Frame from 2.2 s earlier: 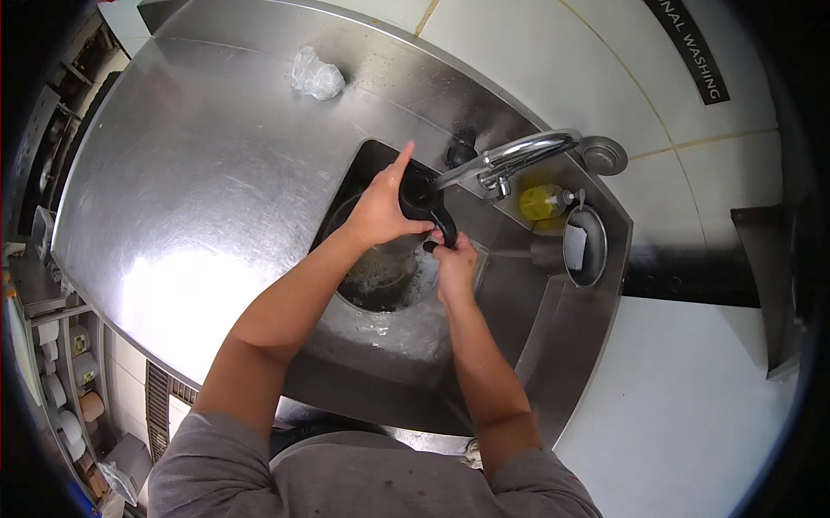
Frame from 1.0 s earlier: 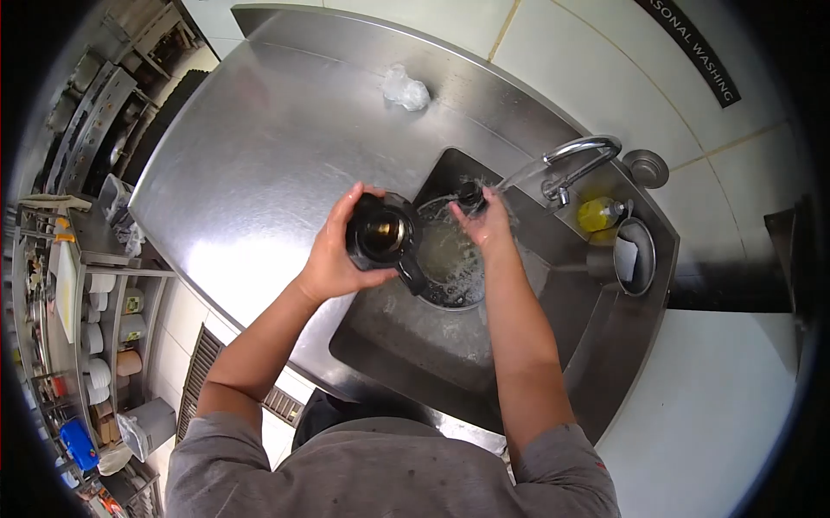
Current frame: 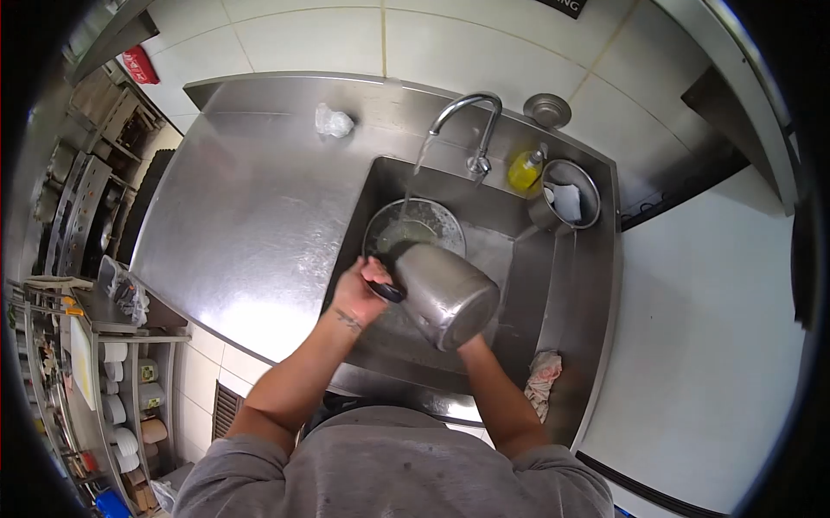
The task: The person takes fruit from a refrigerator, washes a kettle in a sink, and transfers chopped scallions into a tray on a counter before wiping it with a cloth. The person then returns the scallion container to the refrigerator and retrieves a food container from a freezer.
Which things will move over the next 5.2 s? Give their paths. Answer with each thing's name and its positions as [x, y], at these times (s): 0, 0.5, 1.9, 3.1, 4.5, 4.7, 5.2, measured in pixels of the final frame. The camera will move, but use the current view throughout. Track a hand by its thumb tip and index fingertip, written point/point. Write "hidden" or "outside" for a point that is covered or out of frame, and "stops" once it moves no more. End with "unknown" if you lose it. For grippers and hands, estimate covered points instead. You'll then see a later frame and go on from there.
steel kettle with black top and handle: [441, 293] [442, 331] [380, 322] [138, 444] [74, 395] [65, 383] [53, 337]
small black kettle lid: [438, 250] [475, 279] hidden [103, 443] [87, 326] [97, 324] [100, 302]
left hand: [359, 252]/[368, 257] [398, 344]/[405, 344] [341, 350]/[348, 346] [123, 454]/[118, 449] [61, 397]/[62, 400] [51, 385]/[53, 385] [40, 338]/[42, 338]
right hand: [462, 289]/[443, 281] [484, 264]/[478, 262] [435, 265]/[437, 267] [108, 439]/[98, 432] [93, 324]/[93, 315] [106, 321]/[108, 312] [110, 300]/[111, 290]

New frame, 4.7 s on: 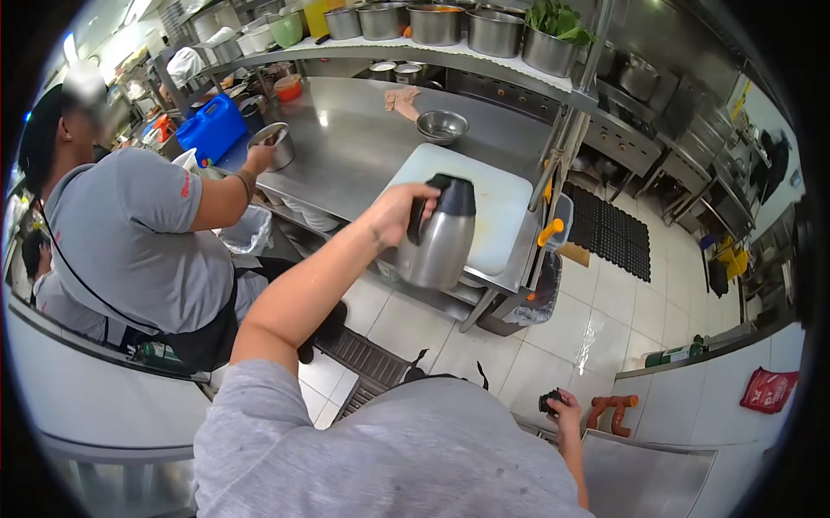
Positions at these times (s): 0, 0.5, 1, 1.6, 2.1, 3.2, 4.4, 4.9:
steel kettle with black top and handle: [438, 236] [500, 132] [491, 122] [483, 113] [483, 113] hidden hidden hidden
small black kettle lid: [550, 403] [560, 376] [575, 356] [512, 342] [450, 327] [262, 356] [201, 257] [182, 218]
left hand: [434, 194]/[434, 201] [500, 96]/[501, 102] [500, 104]/[497, 109] [405, 224]/[403, 221] [326, 471]/[328, 477] [247, 468]/[250, 468] [159, 336]/[159, 341] [144, 225]/[146, 226]
right hand: [545, 400]/[555, 388] [562, 349]/[571, 341] [578, 314]/[584, 309] [550, 360]/[551, 358] [428, 329]/[431, 314] [226, 364]/[225, 357] [171, 252]/[177, 244] [182, 252]/[190, 250]

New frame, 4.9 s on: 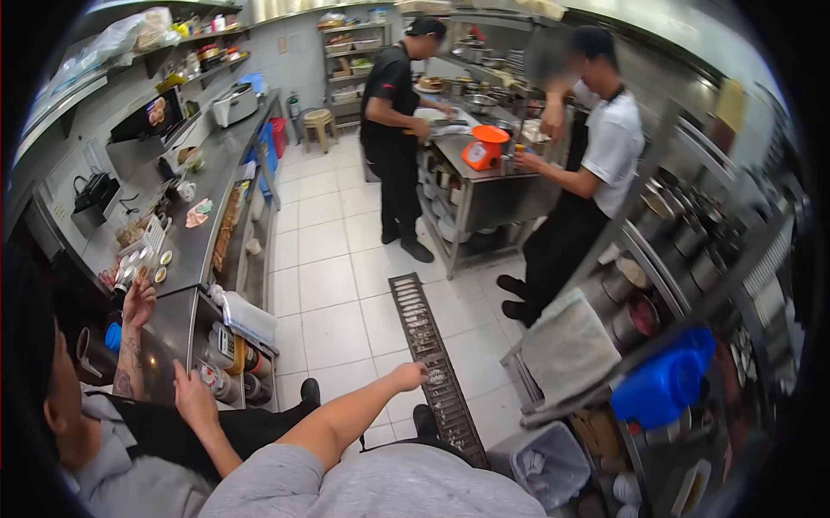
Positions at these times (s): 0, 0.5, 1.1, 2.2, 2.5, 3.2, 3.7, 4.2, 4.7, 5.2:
small black kettle lid: [477, 379] [462, 276] hidden [168, 231] stops
pink and green cloth bundle: [198, 212] [198, 212] [198, 212] [198, 212] [212, 198] [219, 159] [221, 147] [221, 147] [223, 151] [220, 170]
clear round tub of chopped scallions: hidden [196, 161] [196, 161] [196, 161] [196, 161] [196, 161] [196, 160] [209, 150] [215, 149] [239, 161]
clear round plastic lid: hidden [194, 157] [194, 157] [194, 157] [194, 157] [194, 157] [194, 158] [207, 150] [214, 153] [240, 167]
left hand: [426, 376]/[424, 372] [297, 364]/[291, 371] [278, 229]/[278, 230] [172, 210]/[165, 211] [218, 187]/[209, 186] [223, 153]/[215, 155] [196, 156]/[197, 162] [208, 148]/[206, 147] [223, 142]/[222, 144] [248, 150]/[248, 151]
right hand: [490, 497]/[499, 493] [455, 273]/[459, 267] [384, 253]/[389, 254] [261, 173]/[264, 175] [277, 168]/[279, 170] [291, 142]/[293, 145] [271, 127]/[271, 129] [230, 132]/[228, 135] [227, 151]/[218, 153] [227, 172]/[215, 176]

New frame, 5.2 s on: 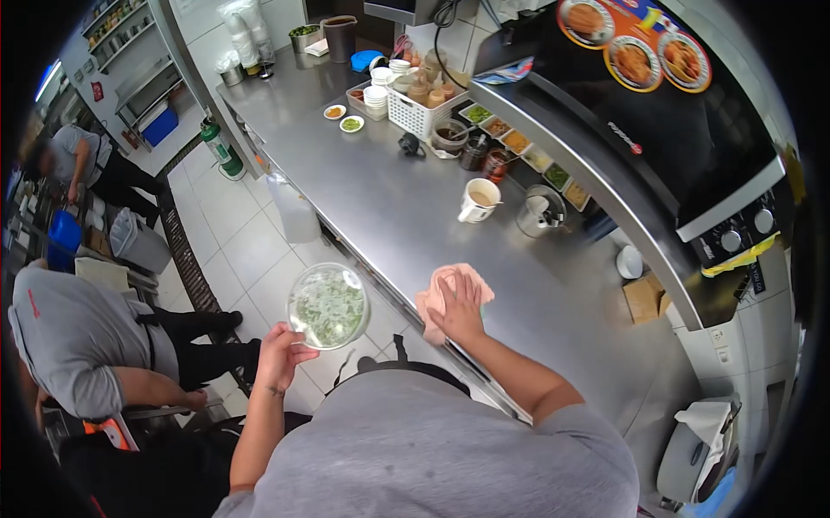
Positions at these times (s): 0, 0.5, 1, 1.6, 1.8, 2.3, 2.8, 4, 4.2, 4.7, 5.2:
pink and green cloth bundle: [454, 298] [372, 216] [349, 180] stops
clear round tub of chopped scallions: [328, 308] [262, 256] [289, 186] [296, 173] [304, 162] [309, 146] [311, 146] [363, 123] [376, 129] [382, 126] [385, 139]
clear round plastic lid: [327, 304] [262, 256] [293, 192] [293, 169] [292, 165] [363, 166] [363, 166] [363, 166] [363, 166] hidden hidden
white rectangular scallion tray: [476, 114] [476, 114] [476, 114] [476, 114] [476, 114] [476, 114] [478, 107] [417, 187] stops
metal spoon: hidden hidden hidden hidden hidden hidden hidden [407, 185] [410, 186] [411, 167] [391, 151]
left hand: [296, 330]/[295, 328] [235, 271]/[234, 268] [266, 165]/[264, 165] [310, 125]/[318, 150] [303, 132]/[319, 137] [287, 117]/[297, 123] [285, 140]/[289, 148] [345, 108]/[361, 117] [358, 113]/[369, 116] [369, 117]/[376, 107] [380, 134]/[385, 119]
right hand: [432, 309]/[443, 277] [353, 225]/[359, 198] [288, 159]/[289, 147] [290, 137]/[294, 124] [283, 135]/[285, 125] [415, 115]/[421, 105] [467, 113]/[470, 113] [412, 185]/[424, 194] [403, 188]/[413, 205] [411, 181]/[414, 189] [390, 161]/[395, 168]

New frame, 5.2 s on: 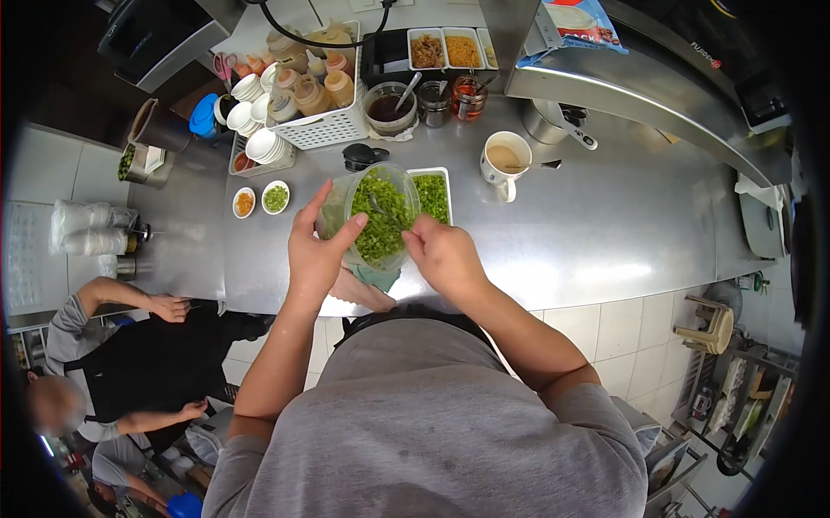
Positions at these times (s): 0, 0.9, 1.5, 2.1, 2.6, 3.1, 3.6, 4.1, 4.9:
clear round tub of chopped scallions: [370, 215] [385, 204] [381, 207] [392, 208] [385, 208] [376, 208] [377, 209] [361, 209] [295, 244]
metal spoon: [392, 220] [408, 226] [421, 232] [423, 228] [423, 243] [431, 243] [429, 236] [441, 224] [423, 219]
left hand: [358, 217]/[332, 184] [367, 194]/[329, 172] [375, 197]/[325, 171] [380, 200]/[346, 180] [374, 200]/[341, 181] [366, 200]/[337, 183] [371, 200]/[340, 183] [345, 198]/[321, 187] [250, 237]/[264, 226]
right hand: [406, 233]/[420, 235] [428, 244]/[443, 246] [439, 253]/[454, 256] [437, 243]/[451, 248] [433, 259]/[448, 262] [444, 263]/[458, 265] [440, 251]/[454, 256] [457, 248]/[470, 255] [426, 229]/[454, 230]

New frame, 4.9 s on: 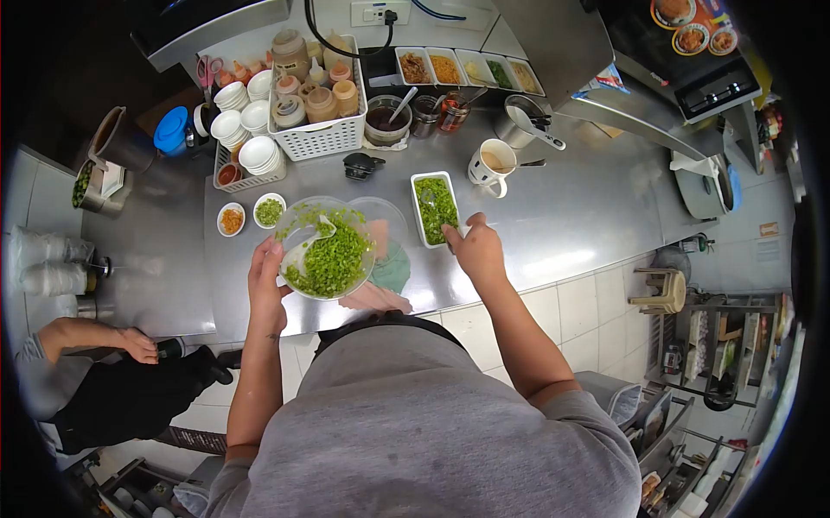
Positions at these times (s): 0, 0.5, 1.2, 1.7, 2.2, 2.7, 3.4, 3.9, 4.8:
clear round tub of chopped scallions: [324, 249] [284, 254] [287, 248] [291, 251] [295, 250] [299, 259] [282, 248] [287, 244] [302, 258]
white rectangular scallion tray: [434, 208] [433, 209] [429, 207] [429, 207] [429, 207] [428, 208] [408, 49] [382, 57] [371, 63]
metal spoon: [440, 216] [435, 216] [437, 208] [446, 200] [449, 213] hidden hidden hidden hidden
left hand: [275, 243]/[279, 235] [234, 251]/[245, 241] [238, 241]/[253, 235] [243, 245]/[257, 236] [246, 242]/[260, 236] [248, 252]/[279, 242] [234, 248]/[254, 240] [236, 243]/[261, 236] [260, 261]/[274, 248]
right hand: [446, 224]/[466, 223] [431, 242]/[457, 215] [449, 216]/[447, 203] [463, 205]/[463, 202] [448, 219]/[453, 210] [415, 219]/[451, 166] [401, 55]/[417, 46] [365, 56]/[385, 48] [284, 269]/[283, 217]

